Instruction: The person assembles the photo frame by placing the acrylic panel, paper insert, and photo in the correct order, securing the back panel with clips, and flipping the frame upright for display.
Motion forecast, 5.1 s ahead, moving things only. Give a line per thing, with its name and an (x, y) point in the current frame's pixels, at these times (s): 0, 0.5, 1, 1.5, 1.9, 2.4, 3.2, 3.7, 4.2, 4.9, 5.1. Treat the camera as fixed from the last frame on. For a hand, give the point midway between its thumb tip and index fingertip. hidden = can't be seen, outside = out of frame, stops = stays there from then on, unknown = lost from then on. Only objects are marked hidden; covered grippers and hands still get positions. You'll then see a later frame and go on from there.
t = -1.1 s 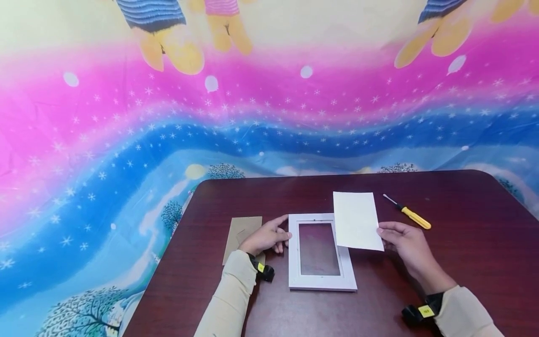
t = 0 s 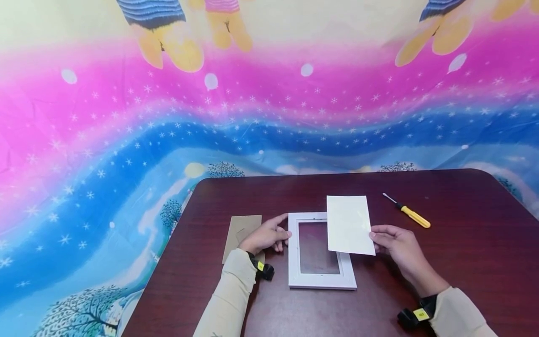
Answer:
white photo sheet: (349, 225) (347, 226) (340, 230) (335, 233) (332, 234) (329, 235) (324, 238) (323, 239) (322, 240) stops
right hand: (374, 232) (371, 233) (365, 237) (359, 240) (356, 240) (353, 242) (347, 245) (346, 245) (344, 245) stops

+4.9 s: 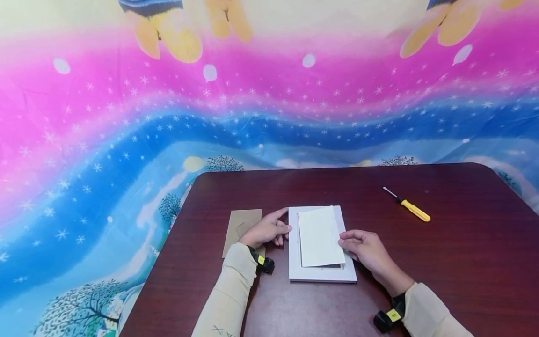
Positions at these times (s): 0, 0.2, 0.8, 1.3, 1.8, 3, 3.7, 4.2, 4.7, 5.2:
right hand: (342, 241) (342, 242) (340, 243) (339, 243) (339, 241) (338, 237) (339, 237) (340, 237) (341, 237) (346, 227)

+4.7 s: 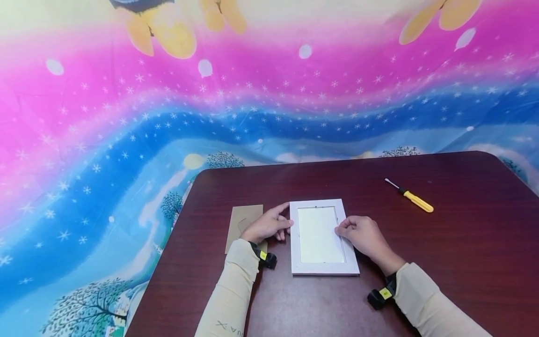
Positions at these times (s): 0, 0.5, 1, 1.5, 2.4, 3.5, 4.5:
right hand: (342, 231) (348, 221) (347, 216) (348, 211) (344, 204) stops

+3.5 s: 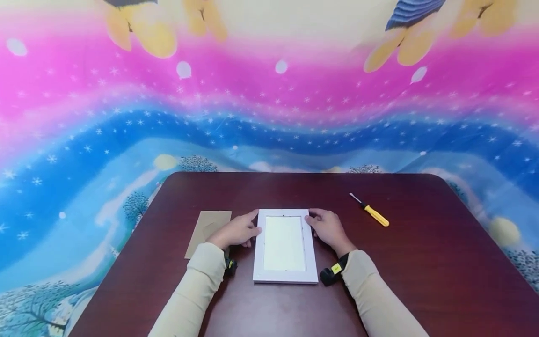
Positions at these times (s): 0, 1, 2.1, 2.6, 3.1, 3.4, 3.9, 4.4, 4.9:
left hand: (263, 218) (235, 222) (204, 235) (206, 242) (200, 232) (198, 228) (194, 232) stops

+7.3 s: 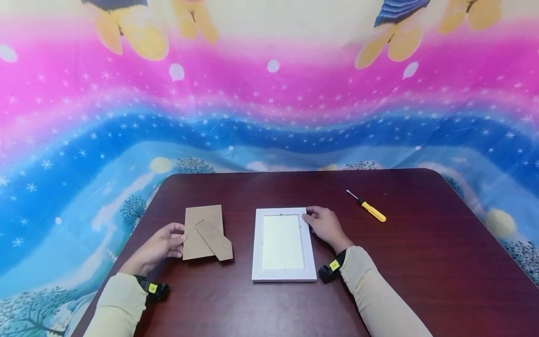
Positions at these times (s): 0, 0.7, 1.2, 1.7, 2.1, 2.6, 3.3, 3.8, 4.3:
brown cardboard back panel with stand: (204, 231) (210, 230) (213, 231) (219, 232) (225, 232) (233, 234) (244, 234) (251, 234) (256, 235)
left hand: (188, 235) (194, 233) (197, 235) (203, 234) (209, 236) (217, 236) (229, 235) (236, 234) (241, 235)

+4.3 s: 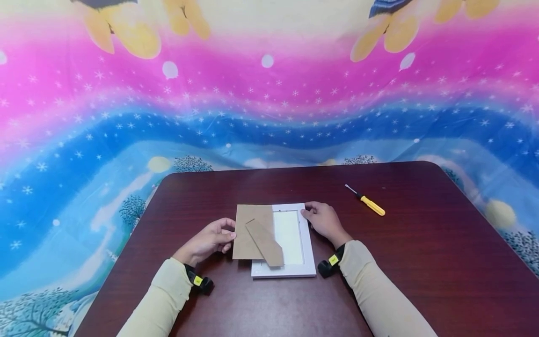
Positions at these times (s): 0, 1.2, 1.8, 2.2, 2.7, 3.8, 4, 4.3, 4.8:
brown cardboard back panel with stand: (254, 232) (262, 234) (266, 236) (267, 236) (270, 235) (278, 237) stops
left hand: (240, 233) (247, 235) (251, 235) (252, 235) (255, 234) (264, 236) stops

